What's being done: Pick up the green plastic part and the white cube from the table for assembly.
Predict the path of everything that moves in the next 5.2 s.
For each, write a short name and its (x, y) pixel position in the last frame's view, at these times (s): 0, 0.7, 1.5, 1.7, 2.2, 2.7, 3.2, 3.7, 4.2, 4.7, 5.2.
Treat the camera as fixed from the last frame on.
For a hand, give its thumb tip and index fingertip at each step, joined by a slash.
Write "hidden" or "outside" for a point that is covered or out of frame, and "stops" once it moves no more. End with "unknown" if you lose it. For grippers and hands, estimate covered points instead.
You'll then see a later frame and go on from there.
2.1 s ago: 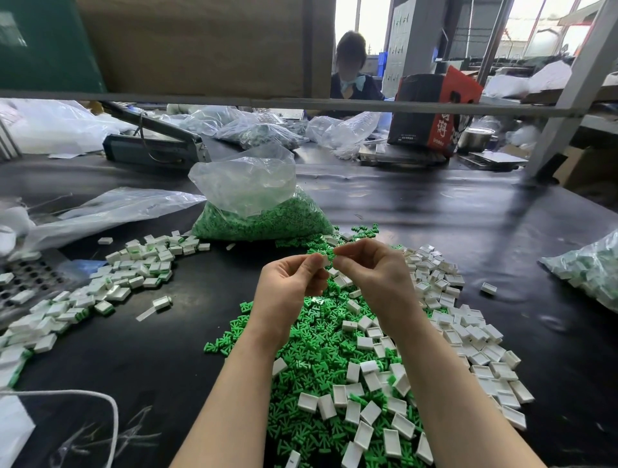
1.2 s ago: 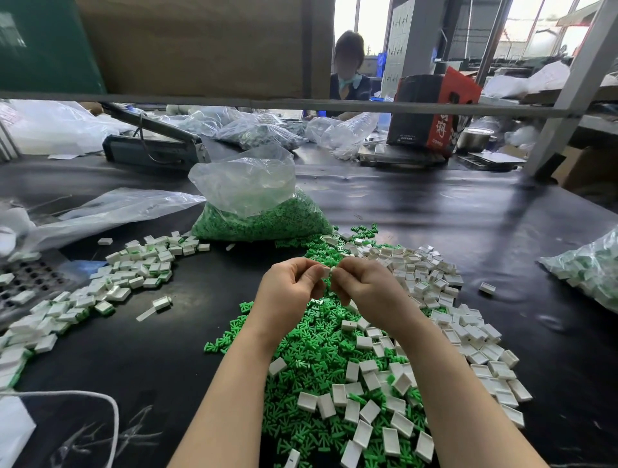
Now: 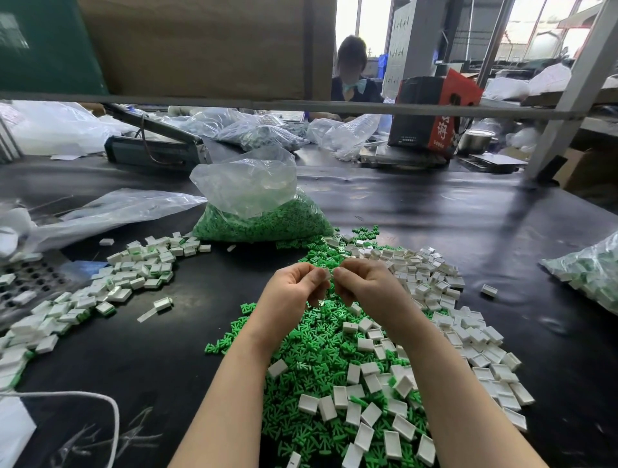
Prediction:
white plastic cube shell: (326, 274) (331, 286) (330, 288) (328, 283) (325, 280) (326, 280) (328, 289) (330, 292) (328, 290) (328, 286) (332, 278)
small green plastic part: (331, 274) (334, 287) (333, 289) (332, 284) (327, 280) (328, 280) (331, 289) (333, 293) (331, 290) (330, 286) (335, 278)
left hand: (325, 269)/(329, 288) (330, 284)/(328, 300) (329, 284)/(326, 298) (325, 280)/(324, 294) (325, 275)/(325, 293) (325, 274)/(324, 296) (325, 285)/(321, 303) (330, 290)/(323, 305) (326, 286)/(324, 301) (326, 284)/(330, 296) (332, 277)/(336, 274)
right hand: (333, 270)/(337, 290) (333, 290)/(342, 307) (330, 291)/(344, 308) (331, 286)/(339, 303) (338, 275)/(344, 291) (334, 277)/(334, 295) (330, 290)/(337, 308) (330, 295)/(340, 313) (328, 291)/(338, 309) (327, 287)/(334, 306) (345, 262)/(322, 298)

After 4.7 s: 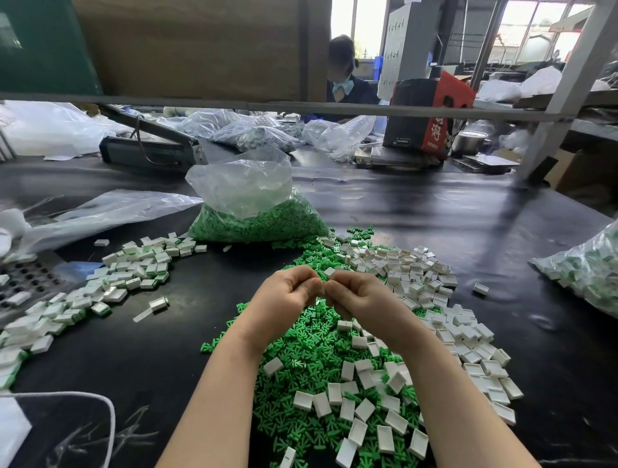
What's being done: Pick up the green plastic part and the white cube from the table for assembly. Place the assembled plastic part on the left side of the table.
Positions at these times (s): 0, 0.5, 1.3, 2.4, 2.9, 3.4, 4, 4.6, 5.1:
white plastic cube shell: (323, 285) (326, 277) (325, 272) (319, 269) (194, 285) (159, 289) stops
small green plastic part: (324, 285) (329, 277) (327, 272) (321, 269) (235, 282) (160, 294) stops
white plastic cube shell: hidden hidden hidden hidden hidden hidden (329, 271) (311, 268) (305, 259)
left hand: (321, 283)/(324, 294) (326, 276)/(331, 273) (324, 274)/(329, 280) (318, 272)/(322, 280) (202, 281)/(207, 271) (240, 257)/(250, 253) (336, 276)/(335, 271) (321, 274)/(320, 261) (305, 258)/(301, 255)
right hand: (322, 286)/(328, 304) (339, 261)/(316, 297) (328, 264)/(308, 284) (318, 263)/(303, 294) (381, 282)/(381, 279) (388, 292)/(384, 285) (328, 268)/(331, 267) (325, 300)/(329, 295) (329, 267)/(330, 258)

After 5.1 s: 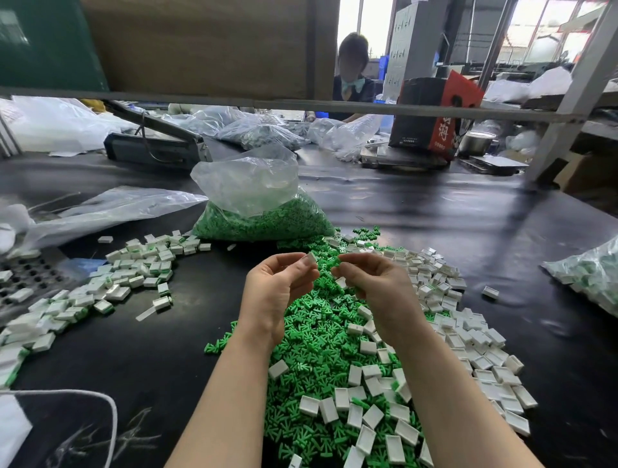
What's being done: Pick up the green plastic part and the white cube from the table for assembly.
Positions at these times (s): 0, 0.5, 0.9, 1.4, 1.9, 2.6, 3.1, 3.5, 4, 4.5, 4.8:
white plastic cube shell: (312, 260) (320, 263) (325, 269) (324, 271) (327, 277) (329, 288) (331, 296) (328, 289) (328, 297) (324, 290) (328, 276)
small green plastic part: (336, 263) (333, 258) (338, 256) (331, 265) (331, 277) (333, 288) (334, 295) (331, 288) (331, 297) (327, 291) (333, 274)
left hand: (312, 258)/(308, 255) (325, 263)/(319, 263) (330, 268)/(324, 267) (328, 270)/(321, 270) (328, 277)/(325, 276) (329, 289)/(327, 289) (332, 298)/(329, 297) (326, 287)/(326, 289) (325, 295)/(326, 308) (323, 288)/(329, 295) (323, 275)/(330, 270)
right hand: (337, 269)/(338, 259) (337, 266)/(333, 256) (336, 256)/(340, 255) (334, 261)/(335, 262) (335, 274)/(334, 290) (333, 289)/(345, 310) (333, 297)/(347, 318) (329, 290)/(340, 312) (328, 298)/(341, 319) (324, 289)/(334, 313) (341, 258)/(312, 297)

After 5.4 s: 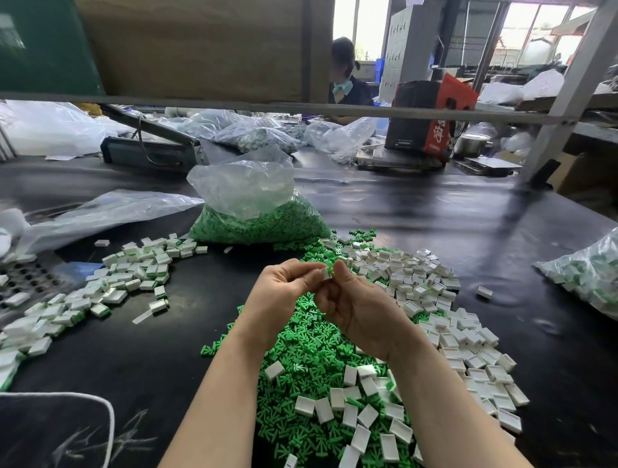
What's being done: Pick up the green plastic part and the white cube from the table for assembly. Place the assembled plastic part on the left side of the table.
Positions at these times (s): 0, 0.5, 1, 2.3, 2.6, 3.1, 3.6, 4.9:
white plastic cube shell: (325, 273) (326, 270) (328, 271) hidden (323, 275) (224, 275) (127, 326) (127, 326)
small green plastic part: (329, 271) (329, 268) (331, 272) hidden (327, 276) (240, 300) (132, 330) (132, 330)
left hand: (322, 272)/(330, 268) (325, 271)/(333, 266) (326, 271)/(333, 269) (326, 276)/(335, 284) (322, 276)/(330, 283) (228, 269)/(234, 269) (212, 274)/(223, 263) (324, 299)/(331, 291)
right hand: (335, 260)/(310, 284) (333, 264)/(313, 280) (331, 261)/(313, 282) (319, 271)/(304, 287) (331, 263)/(308, 297) (396, 275)/(392, 276) (408, 288)/(409, 283) (329, 293)/(327, 281)

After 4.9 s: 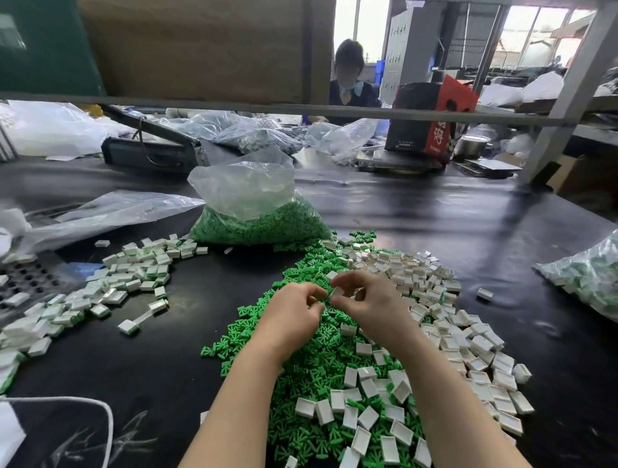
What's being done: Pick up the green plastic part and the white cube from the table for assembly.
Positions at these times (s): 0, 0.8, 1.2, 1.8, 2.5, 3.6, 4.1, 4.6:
white plastic cube shell: (323, 298) (313, 275) (301, 267) (313, 270) (322, 271) (326, 286) (326, 296) (327, 294)
small green plastic part: hidden hidden hidden (328, 275) (330, 270) (330, 285) (330, 291) (330, 291)
left hand: (324, 300)/(332, 293) (322, 283)/(316, 271) (303, 270)/(305, 264) (316, 273)/(316, 267) (328, 274)/(329, 266) (325, 286)/(326, 287) (325, 296)/(329, 296) (326, 296)/(329, 294)
right hand: (329, 294)/(328, 282) (316, 312)/(314, 304) (308, 317)/(305, 310) (329, 274)/(329, 277) (336, 266)/(337, 266) (332, 286)/(335, 308) (327, 297)/(338, 318) (327, 297)/(335, 316)

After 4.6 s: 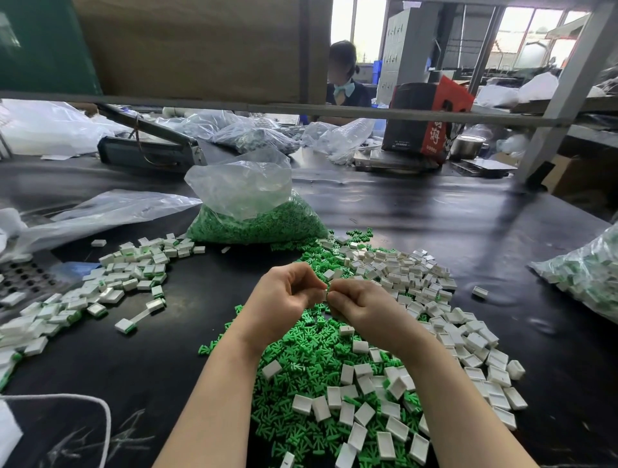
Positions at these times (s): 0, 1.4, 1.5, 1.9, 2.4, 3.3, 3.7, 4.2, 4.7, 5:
white plastic cube shell: (324, 292) (325, 286) (327, 282) (321, 278) (322, 280) (325, 303) (324, 295) (324, 297) (323, 295) (324, 289)
small green plastic part: (327, 289) (328, 287) (333, 285) hidden hidden (328, 304) (326, 294) (326, 296) (325, 294) (327, 288)
left hand: (323, 294)/(326, 292) (325, 286)/(322, 298) (327, 285)/(325, 294) (320, 276)/(320, 293) (326, 276)/(321, 299) (325, 300)/(321, 314) (324, 294)/(319, 308) (324, 294)/(318, 308) (324, 294)/(320, 308) (323, 287)/(320, 304)
right hand: (324, 295)/(332, 314) (327, 287)/(332, 311) (333, 276)/(334, 307) (337, 273)/(344, 294) (331, 280)/(331, 295) (327, 305)/(337, 323) (324, 299)/(332, 319) (323, 298)/(334, 319) (323, 298)/(330, 319) (327, 289)/(328, 313)

